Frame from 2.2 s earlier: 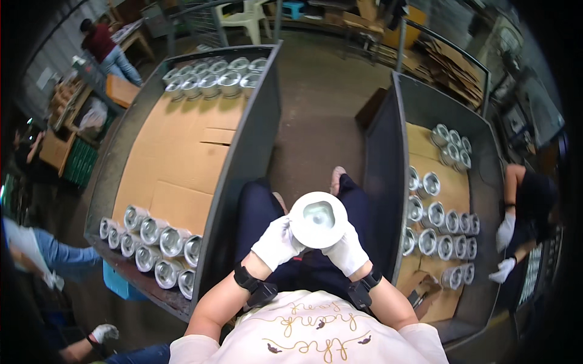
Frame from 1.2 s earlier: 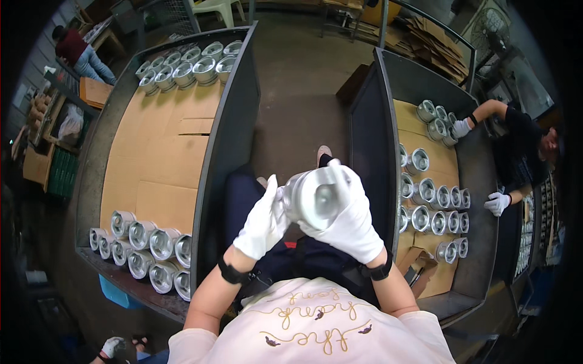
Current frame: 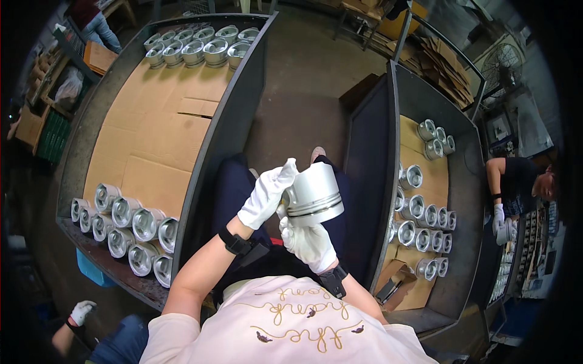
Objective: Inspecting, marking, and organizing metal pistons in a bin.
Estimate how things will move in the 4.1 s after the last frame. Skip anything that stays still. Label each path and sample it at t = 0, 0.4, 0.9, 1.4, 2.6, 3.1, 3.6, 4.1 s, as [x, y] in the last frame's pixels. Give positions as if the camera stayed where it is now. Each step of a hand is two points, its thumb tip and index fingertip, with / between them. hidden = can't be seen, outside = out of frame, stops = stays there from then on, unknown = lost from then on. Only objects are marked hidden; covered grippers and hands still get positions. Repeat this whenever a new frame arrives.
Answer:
silver metal piston: [312, 194] [315, 196] [312, 190] [271, 200] [337, 213] [275, 221] [65, 212] [94, 189]
left hand: [290, 163]/[299, 177] [285, 169]/[299, 174] [278, 196]/[278, 176] [277, 200]/[284, 184] [324, 241]/[312, 186] [286, 249]/[272, 235] [61, 206]/[64, 204] [96, 184]/[96, 181]
right hand: [311, 212]/[284, 203] [316, 207]/[296, 197] [321, 197]/[309, 183] [289, 217]/[306, 177] [358, 196]/[331, 177] [315, 190]/[282, 188] [308, 190]/[290, 186] [336, 212]/[324, 208]

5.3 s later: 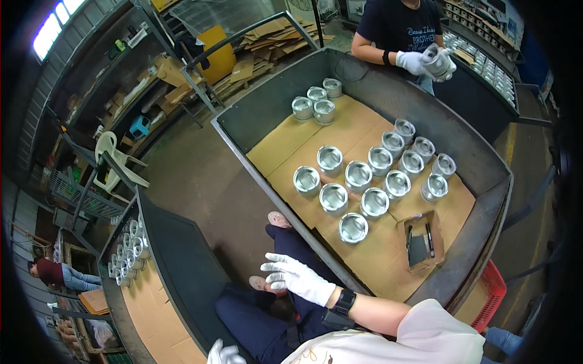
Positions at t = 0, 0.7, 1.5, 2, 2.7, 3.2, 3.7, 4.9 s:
left hand: [221, 352]/[227, 345] [288, 296]/[288, 292] [285, 272]/[288, 274] [286, 273]/[289, 277] [285, 273]/[288, 274] [285, 270]/[289, 273] [285, 277]/[287, 280] [293, 285]/[297, 287]
right hand: [282, 264]/[270, 257] [279, 220]/[270, 204] [313, 245]/[323, 243] [316, 243]/[326, 241] [314, 243]/[323, 241] [314, 244]/[324, 241] [314, 249]/[323, 248] [319, 258]/[337, 239]

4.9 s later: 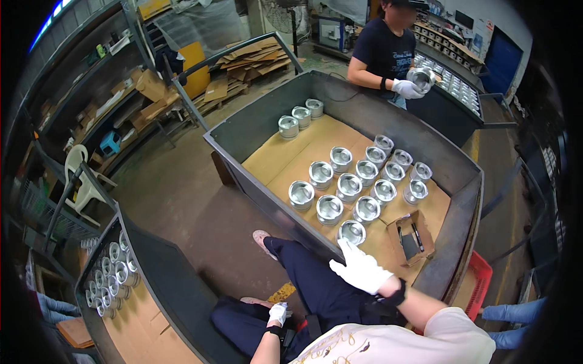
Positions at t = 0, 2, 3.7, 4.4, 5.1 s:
silver metal piston: [288, 126] [350, 215] [265, 295] [272, 298] [275, 291]
left hand: [285, 303]/[289, 305] [297, 303]/[294, 294] [241, 313]/[237, 303] [253, 295]/[252, 293] [245, 308]/[250, 298]
right hand: [334, 262]/[343, 242] [353, 207]/[337, 204] [275, 300]/[264, 279] [281, 303]/[271, 289] [276, 295]/[262, 299]

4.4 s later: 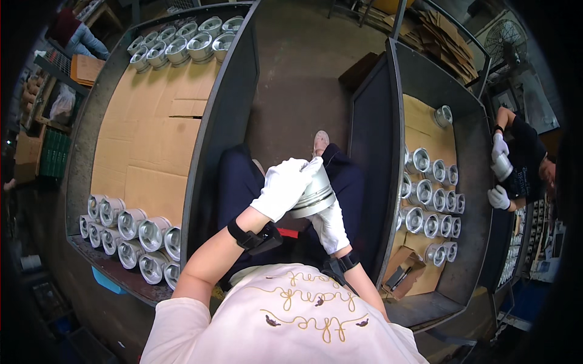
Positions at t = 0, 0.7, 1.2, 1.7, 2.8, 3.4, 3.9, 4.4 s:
silver metal piston: [309, 188] [325, 187] [326, 177] [310, 181] [308, 186] [306, 185] [289, 198] [290, 207]
left hand: [316, 170]/[309, 167] [304, 171]/[311, 168] [295, 180]/[307, 160] [304, 177]/[307, 167] [298, 184]/[302, 175] [292, 184]/[297, 175] [290, 209]/[295, 198] [282, 195]/[290, 201]
right hand: [316, 201]/[318, 182] [329, 191]/[310, 181] [335, 187]/[345, 165] [319, 196]/[330, 170] [317, 200]/[329, 177] [317, 203]/[327, 176] [299, 218]/[309, 188] [303, 220]/[311, 194]

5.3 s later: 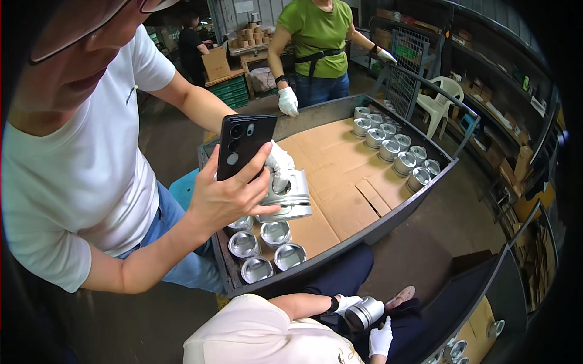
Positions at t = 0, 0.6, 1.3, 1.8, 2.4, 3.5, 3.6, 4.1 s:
silver metal piston: [364, 313] [362, 313] [354, 312] [355, 312] [358, 315] [376, 271] [380, 267] [378, 265]
left hand: [368, 304]/[368, 309] [365, 305]/[365, 308] [356, 305]/[356, 310] [358, 301]/[356, 306] [357, 306]/[357, 309] [387, 258]/[401, 276] [387, 252]/[403, 270] [382, 242]/[400, 261]
right hand: [376, 331]/[389, 317] [378, 327]/[388, 317] [393, 333]/[403, 316] [393, 333]/[400, 317] [389, 330]/[394, 320] [387, 328]/[396, 317] [386, 328]/[395, 318] [382, 328]/[392, 317]

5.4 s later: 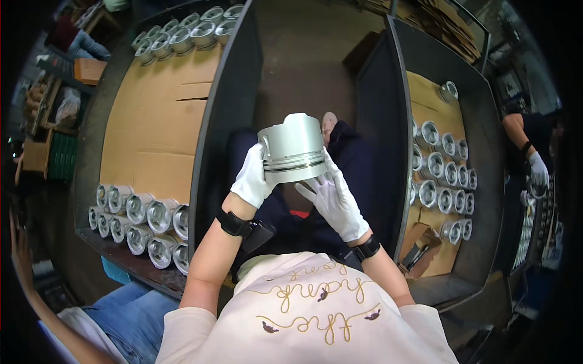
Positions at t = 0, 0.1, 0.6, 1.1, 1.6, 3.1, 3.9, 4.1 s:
silver metal piston: [292, 149] [302, 150] [341, 167] [349, 167] [350, 170] [329, 165] [130, 171] [123, 185]
left hand: [283, 149]/[290, 142] [286, 147]/[296, 144] [341, 185]/[322, 138] [349, 203]/[327, 126] [354, 196]/[330, 130] [321, 212]/[318, 160] [127, 184]/[127, 173] [112, 177]/[114, 172]
right hand: [337, 167]/[319, 149] [342, 169]/[323, 152] [346, 178]/[341, 153] [338, 194]/[354, 159] [346, 188]/[346, 165] [365, 146]/[341, 136] [326, 163]/[306, 165] [299, 149]/[281, 155]

